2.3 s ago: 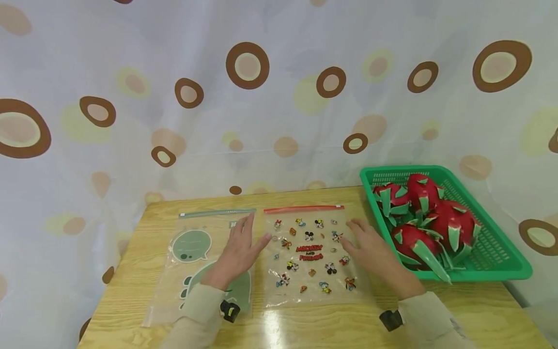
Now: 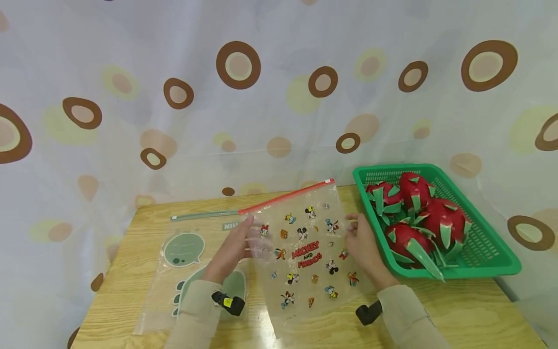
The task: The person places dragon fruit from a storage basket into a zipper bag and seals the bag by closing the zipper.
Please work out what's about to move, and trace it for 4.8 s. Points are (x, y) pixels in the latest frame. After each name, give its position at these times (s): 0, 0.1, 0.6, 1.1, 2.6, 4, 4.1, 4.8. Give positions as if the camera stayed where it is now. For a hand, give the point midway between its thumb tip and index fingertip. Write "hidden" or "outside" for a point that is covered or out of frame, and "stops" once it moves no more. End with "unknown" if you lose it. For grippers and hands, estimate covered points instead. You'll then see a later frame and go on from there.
clear Mickey bag with red zipper: (308, 258) (308, 256) (305, 248) (303, 247) (295, 231) (302, 228) (303, 228) (304, 237)
left hand: (267, 218) (266, 216) (256, 203) (274, 214) (310, 190) (274, 189) (272, 190) (275, 196)
right hand: (352, 221) (353, 220) (348, 209) (339, 200) (305, 189) (346, 191) (348, 192) (349, 197)

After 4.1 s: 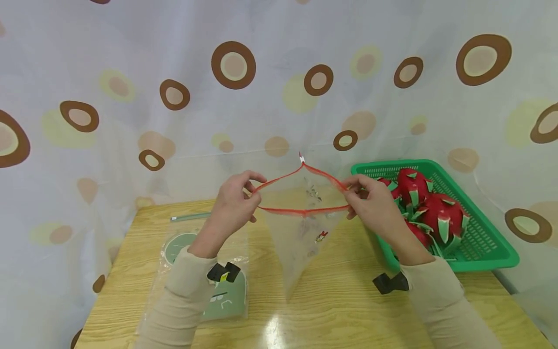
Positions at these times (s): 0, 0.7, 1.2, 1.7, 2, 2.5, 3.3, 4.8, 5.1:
clear Mickey bag with red zipper: (301, 226) (302, 235) (305, 235) (302, 230) (301, 232) (308, 235) stops
left hand: (270, 188) (272, 194) (284, 191) (286, 185) (289, 189) (301, 192) (303, 194) stops
right hand: (346, 189) (347, 194) (342, 195) (339, 197) (338, 202) (354, 197) (421, 194) (442, 210) (443, 209)

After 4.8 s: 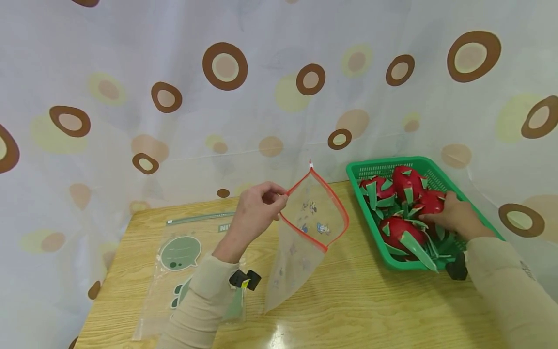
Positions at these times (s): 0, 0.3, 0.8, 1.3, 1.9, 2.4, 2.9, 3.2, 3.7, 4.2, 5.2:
clear Mickey bag with red zipper: (304, 238) (303, 237) (303, 237) (303, 238) (305, 241) (306, 242) (306, 244) (307, 245) (311, 250) (309, 257) (302, 264)
red dragon fruit with green leaves: (433, 210) (434, 209) (435, 203) (432, 194) (426, 180) (422, 168) (412, 161) (398, 161) (384, 158) (363, 172) (334, 209)
left hand: (294, 196) (293, 196) (292, 196) (293, 197) (295, 200) (295, 201) (296, 201) (299, 203) (306, 205) (310, 208) (303, 201)
right hand: (437, 206) (438, 206) (438, 201) (433, 191) (427, 177) (425, 165) (414, 157) (401, 156) (389, 154) (370, 167) (344, 201)

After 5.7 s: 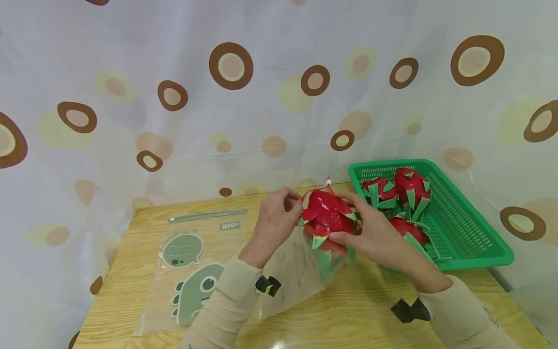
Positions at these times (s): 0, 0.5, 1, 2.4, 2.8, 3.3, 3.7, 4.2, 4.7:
clear Mickey bag with red zipper: (302, 265) (299, 265) (305, 268) (308, 275) (311, 278) (305, 283) (301, 287) (302, 286) (310, 285)
red dragon fruit with green leaves: (329, 221) (326, 225) (333, 221) (326, 230) (325, 234) (319, 238) (315, 244) (315, 242) (320, 246)
left hand: (307, 200) (307, 203) (305, 211) (308, 212) (311, 211) (314, 214) (311, 217) (313, 214) (326, 219)
right hand: (336, 213) (334, 214) (343, 208) (331, 220) (330, 222) (323, 227) (320, 234) stops

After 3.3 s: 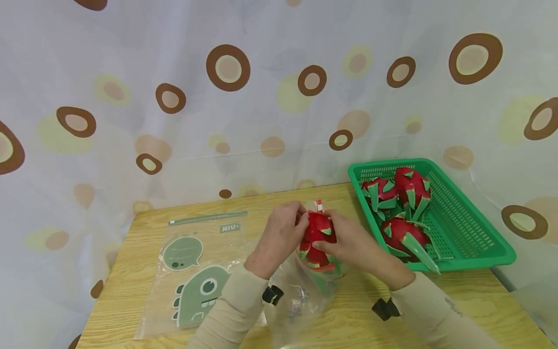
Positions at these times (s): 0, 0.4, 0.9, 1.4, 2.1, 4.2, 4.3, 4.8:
clear Mickey bag with red zipper: (304, 285) (301, 288) (302, 288) (309, 287) (314, 260) (326, 256) (325, 259) (324, 252)
red dragon fruit with green leaves: (318, 239) (315, 245) (315, 243) (320, 247) (326, 228) hidden (307, 256) (309, 252)
left hand: (313, 215) (311, 218) (312, 215) (325, 220) (315, 228) (329, 214) (324, 212) (315, 207)
right hand: (323, 228) (319, 235) (322, 236) (321, 233) (336, 213) unknown

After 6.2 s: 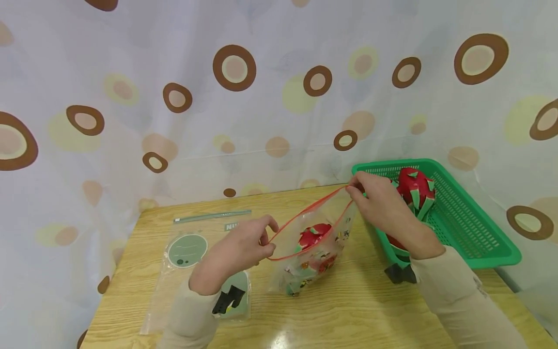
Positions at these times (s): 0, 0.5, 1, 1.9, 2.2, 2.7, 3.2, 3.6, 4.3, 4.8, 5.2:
clear Mickey bag with red zipper: (312, 247) (317, 236) (314, 236) (326, 236) (326, 238) (319, 240) (319, 239) (318, 239) (321, 240) stops
red dragon fruit with green leaves: (317, 248) (322, 241) (316, 234) stops
red dragon fruit with green leaves: (398, 242) (398, 242) (398, 242) (398, 242) (398, 242) (398, 242) (405, 233) (405, 232) (404, 230) (407, 219) (410, 210)
left hand: (282, 236) (289, 228) (300, 205) (305, 191) (304, 191) (303, 196) (307, 197) (306, 197) (308, 198) (311, 197) (314, 198)
right hand: (351, 189) (343, 172) (330, 178) (334, 183) (350, 183) (395, 197) (399, 223) (403, 228) (403, 227) (410, 216) (411, 207)

